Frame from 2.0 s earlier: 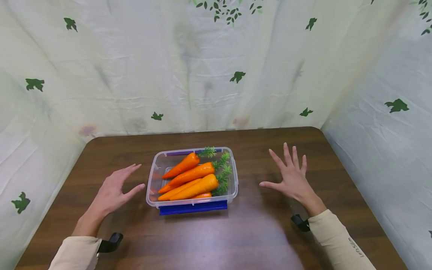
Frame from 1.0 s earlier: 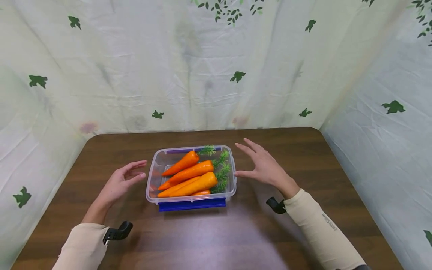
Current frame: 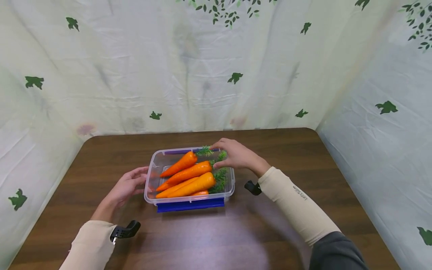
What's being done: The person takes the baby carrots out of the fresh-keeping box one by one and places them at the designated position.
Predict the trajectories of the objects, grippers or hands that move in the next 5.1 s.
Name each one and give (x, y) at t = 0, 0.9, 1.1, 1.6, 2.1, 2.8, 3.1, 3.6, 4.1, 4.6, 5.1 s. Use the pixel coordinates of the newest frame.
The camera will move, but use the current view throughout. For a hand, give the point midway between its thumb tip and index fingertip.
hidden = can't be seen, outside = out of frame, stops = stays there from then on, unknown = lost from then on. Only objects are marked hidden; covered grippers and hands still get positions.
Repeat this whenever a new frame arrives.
slender orange carrot: (190, 172) (190, 171) (190, 171) (190, 170) (189, 170) (188, 173) (189, 167) (199, 147) (214, 131) (235, 129) (254, 134)
right hand: (205, 159) (196, 164) (195, 165) (195, 168) (194, 170) (192, 171) (193, 165) (205, 146) (220, 131) (240, 130) (258, 136)

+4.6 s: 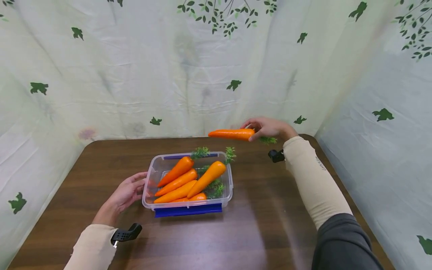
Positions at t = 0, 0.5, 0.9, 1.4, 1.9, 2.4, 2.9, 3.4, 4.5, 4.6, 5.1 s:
slender orange carrot: (233, 134) (252, 138) (258, 145) (263, 149) (265, 150) (264, 151) (263, 156) stops
right hand: (239, 135) (257, 141) (264, 148) (268, 152) (270, 154) (269, 154) (264, 150) (241, 148) (206, 172) stops

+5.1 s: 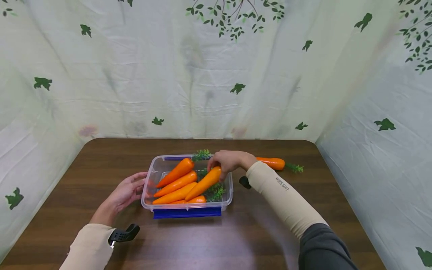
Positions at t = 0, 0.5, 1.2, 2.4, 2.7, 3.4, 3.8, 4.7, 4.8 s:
yellow-orange carrot: (205, 182) (207, 174) (247, 157) (269, 168) (269, 168) (270, 166) (268, 166) (262, 168) (262, 168)
right hand: (207, 177) (211, 170) (249, 157) (271, 168) (272, 168) (275, 165) (273, 163) (239, 153) (233, 152)

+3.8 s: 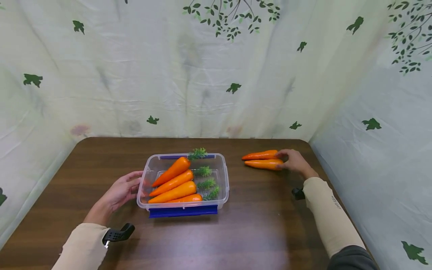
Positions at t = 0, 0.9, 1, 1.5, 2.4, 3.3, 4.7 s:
deep orange carrot: (173, 171) (173, 171) (173, 171) (173, 171) (173, 171) (172, 172) (181, 165)
right hand: (268, 161) (235, 152) (230, 151) (207, 151) (177, 161) (173, 165) (186, 162)

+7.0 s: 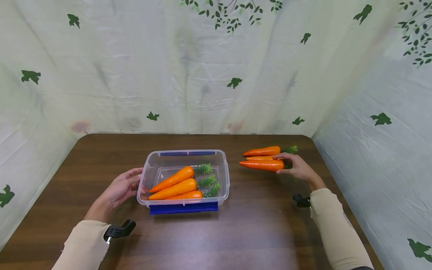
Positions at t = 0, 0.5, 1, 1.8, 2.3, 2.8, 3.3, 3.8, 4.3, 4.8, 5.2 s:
deep orange carrot: (264, 165) (271, 170) (275, 170) (274, 165) (269, 171) stops
right hand: (268, 165) (275, 171) (277, 172) (277, 170) (277, 168) (258, 160) (224, 153) (196, 161) (181, 166) (175, 170) (175, 173)

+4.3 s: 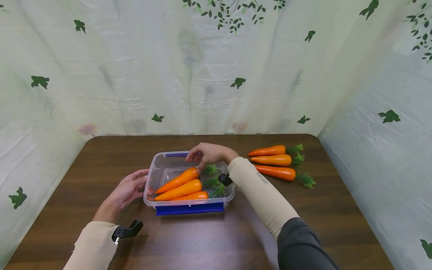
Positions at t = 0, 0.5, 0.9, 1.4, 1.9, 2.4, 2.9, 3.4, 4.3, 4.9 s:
bright orange carrot: (180, 180) (180, 180) (178, 180) (178, 180) (178, 180) (182, 173) (188, 155) (214, 148) (259, 165) (274, 177)
right hand: (186, 167) (180, 171) (180, 173) (183, 175) (182, 174) (184, 168) (195, 152) (220, 148) (265, 166) (278, 179)

